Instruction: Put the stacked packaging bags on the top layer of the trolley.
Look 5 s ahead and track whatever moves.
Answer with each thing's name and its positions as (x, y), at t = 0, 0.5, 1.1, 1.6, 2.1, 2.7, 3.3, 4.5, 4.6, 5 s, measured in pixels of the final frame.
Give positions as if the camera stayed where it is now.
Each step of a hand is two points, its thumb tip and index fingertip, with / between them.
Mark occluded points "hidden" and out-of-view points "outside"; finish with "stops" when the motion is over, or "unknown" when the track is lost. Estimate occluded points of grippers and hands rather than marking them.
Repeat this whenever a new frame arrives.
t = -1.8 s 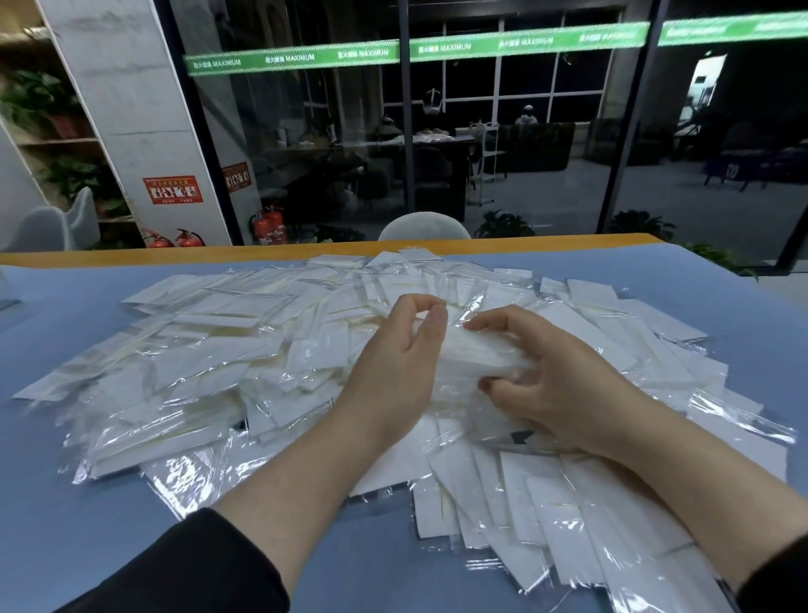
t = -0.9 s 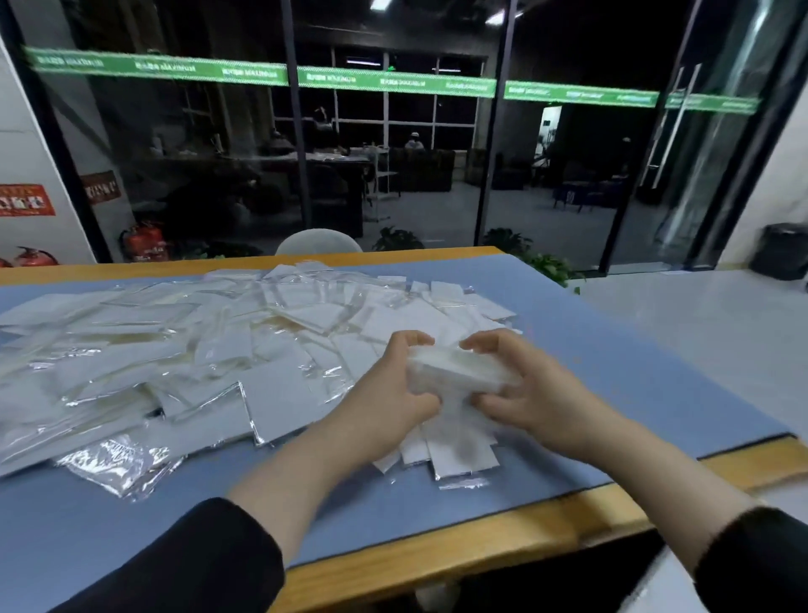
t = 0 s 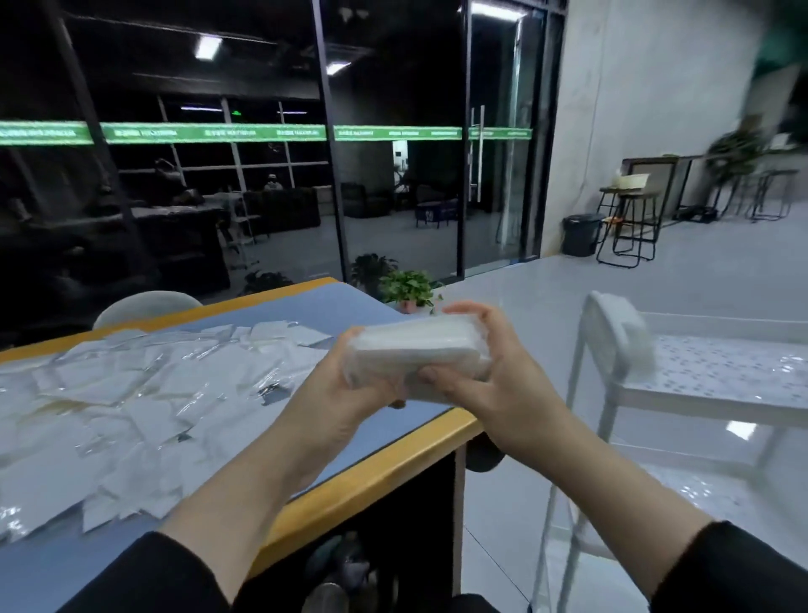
stack of white packaging bags: (417, 354) (704, 335) (706, 311) (686, 327) (695, 331) (699, 334) (697, 341) (660, 323) (656, 320) hidden
left hand: (405, 383)/(394, 346) (640, 367)/(630, 321) (680, 341)/(656, 272) (677, 354)/(639, 307) (700, 363)/(657, 301) (708, 360)/(674, 293) (673, 367)/(668, 310) (486, 270)/(476, 252) (392, 297)/(388, 280) (134, 386)/(140, 368)
right hand: (421, 370)/(445, 312) (709, 373)/(698, 329) (713, 319)/(743, 303) (665, 305)/(683, 309) (708, 311)/(689, 336) (705, 321)/(689, 346) (715, 321)/(706, 345) (577, 238)/(556, 235) (475, 266)/(460, 261) (222, 368)/(230, 354)

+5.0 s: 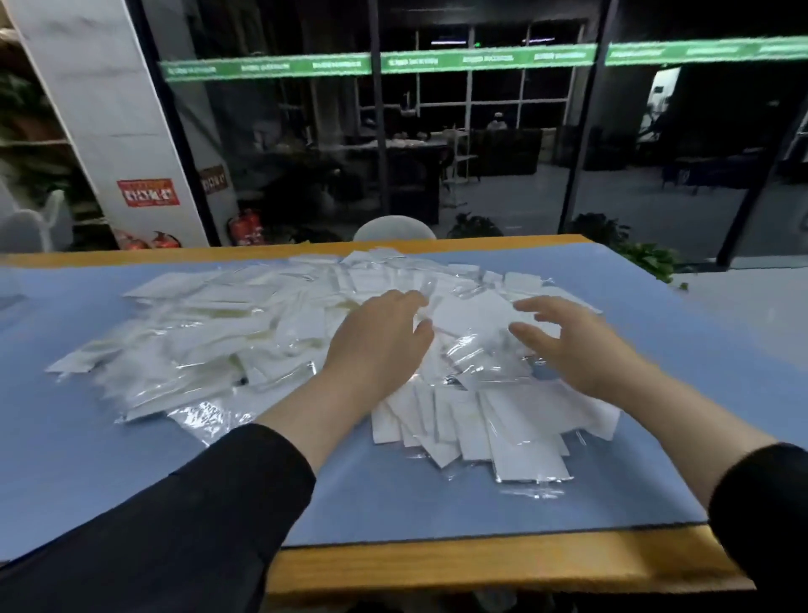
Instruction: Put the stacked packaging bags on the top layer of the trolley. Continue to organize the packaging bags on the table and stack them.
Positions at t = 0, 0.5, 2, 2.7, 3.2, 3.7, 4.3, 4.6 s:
stack of white packaging bags: hidden hidden (462, 312) (433, 276) (427, 269) (424, 269) (467, 298) (471, 305)
left hand: (423, 314)/(424, 296) (456, 322)/(432, 280) (437, 269)/(441, 284) (425, 280)/(425, 268) (420, 275)/(419, 262) (422, 268)/(426, 263) (467, 300)/(457, 279) (467, 314)/(454, 286)
right hand: (507, 322)/(509, 306) (464, 313)/(493, 289) (478, 315)/(467, 298) (484, 377)/(514, 369) (491, 294)/(506, 311) (496, 280)/(479, 274) (475, 303)/(490, 251) (486, 310)/(479, 297)

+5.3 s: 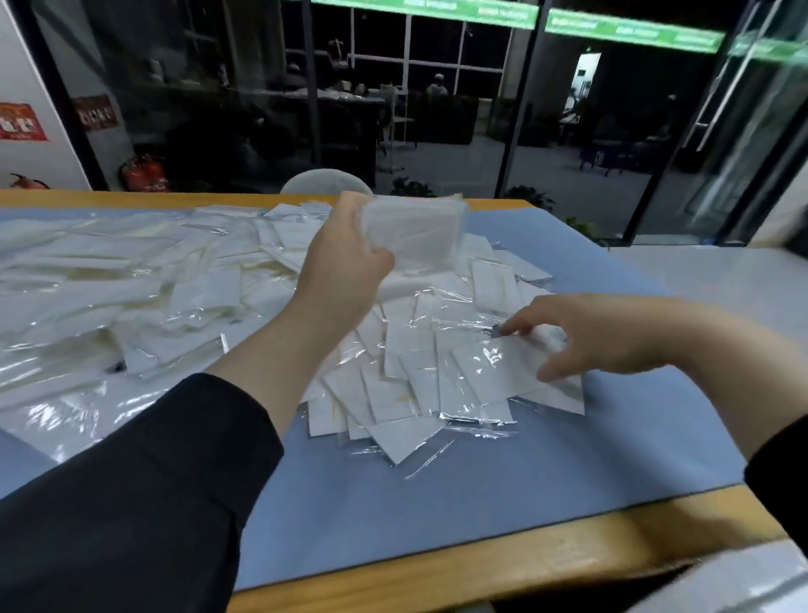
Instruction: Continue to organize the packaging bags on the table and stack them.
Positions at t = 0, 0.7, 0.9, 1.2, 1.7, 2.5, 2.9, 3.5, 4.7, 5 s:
stack of white packaging bags: (412, 233) (441, 289) (449, 286) (446, 319) (361, 203) (281, 210) (300, 223) (357, 237) (354, 265) (358, 269)
left hand: (382, 255)/(389, 208) (405, 295)/(420, 250) (464, 288)/(442, 248) (423, 266)/(434, 275) (340, 208)/(334, 193) (264, 205)/(251, 215) (282, 224)/(280, 216) (347, 258)/(336, 239) (313, 220)/(323, 228) (338, 213)/(333, 223)
right hand: (534, 376)/(496, 335) (473, 298)/(493, 276) (466, 302)/(482, 263) (465, 319)/(462, 294) (433, 192)/(436, 167) (414, 211)/(415, 229) (411, 261)/(400, 253) (375, 267)/(402, 193) (355, 295)/(360, 230) (371, 284)/(365, 260)

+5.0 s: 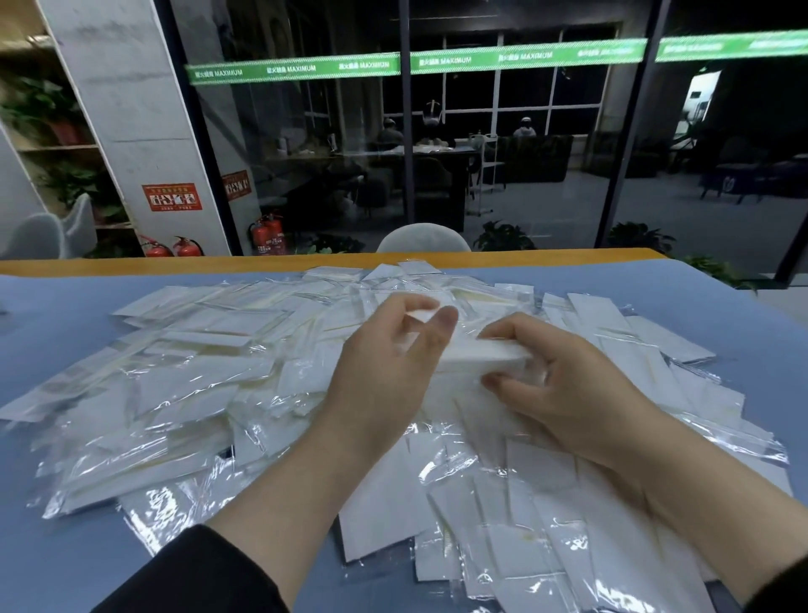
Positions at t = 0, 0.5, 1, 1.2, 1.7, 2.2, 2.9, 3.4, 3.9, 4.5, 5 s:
stack of white packaging bags: (472, 361) (427, 294) (273, 288) (285, 295) (325, 302) (411, 324) (458, 372) (452, 377) (475, 377) (491, 336) outside
left hand: (454, 302)/(444, 308) (426, 297)/(420, 273) (258, 277)/(256, 285) (267, 280)/(264, 287) (315, 279)/(307, 278) (422, 301)/(421, 299) (450, 277)/(457, 334) (428, 284)/(446, 317) (431, 300)/(451, 311) (464, 290)/(454, 264) outside
right hand: (485, 375)/(479, 349) (492, 330)/(485, 301) (391, 367)/(409, 283) (389, 343)/(411, 291) (456, 247)/(450, 226) (427, 316)/(417, 329) (457, 406)/(453, 357) (463, 396)/(449, 346) (474, 404)/(472, 323) (507, 363)/(498, 314) outside

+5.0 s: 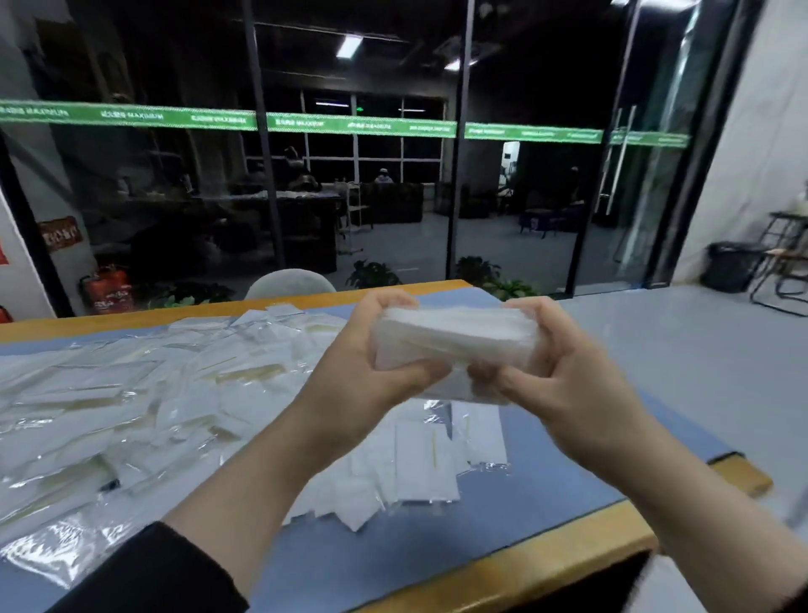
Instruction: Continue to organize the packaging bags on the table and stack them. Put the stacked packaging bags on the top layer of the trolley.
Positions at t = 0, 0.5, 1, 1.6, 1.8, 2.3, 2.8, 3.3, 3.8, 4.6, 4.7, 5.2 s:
stack of white packaging bags: (454, 346) outside outside outside outside outside outside outside hidden hidden hidden hidden
left hand: (447, 368)/(419, 318) outside outside outside outside outside outside outside (708, 350)/(685, 322) (356, 363)/(325, 345) (356, 366)/(320, 344) (367, 368)/(346, 339)
right hand: (470, 371)/(487, 326) outside outside outside outside outside outside outside outside (411, 355)/(432, 339) (393, 358)/(411, 336) (385, 352)/(405, 338)

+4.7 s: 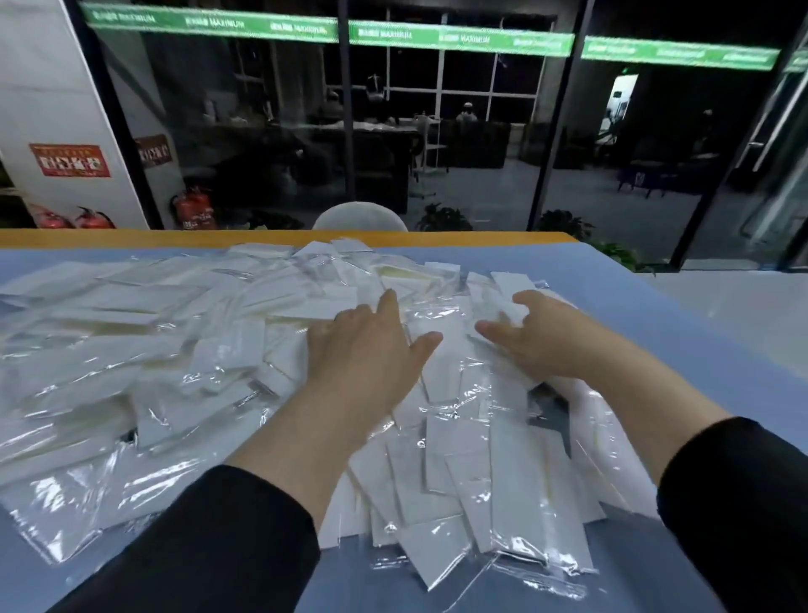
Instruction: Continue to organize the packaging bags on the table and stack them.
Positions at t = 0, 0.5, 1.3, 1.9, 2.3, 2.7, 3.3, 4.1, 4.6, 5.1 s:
stack of white packaging bags: hidden hidden (440, 314) (433, 317) (401, 252) (453, 291) (431, 323) (450, 290) (413, 267) (403, 253)
left hand: (434, 328)/(388, 293) (448, 333)/(422, 290) (408, 282)/(417, 247) (403, 300)/(415, 249) (369, 250)/(359, 199) (455, 290)/(453, 284) (384, 267)/(387, 293) (433, 300)/(428, 275) (398, 281)/(393, 253) (392, 271)/(376, 235)
right hand: (482, 324)/(505, 297) (472, 314)/(496, 299) (484, 308)/(502, 254) (490, 308)/(490, 301) (530, 244)/(527, 264) (447, 316)/(460, 277) (445, 326)/(447, 301) (486, 289)/(488, 250) (482, 350)/(500, 305) (510, 298)/(502, 273)

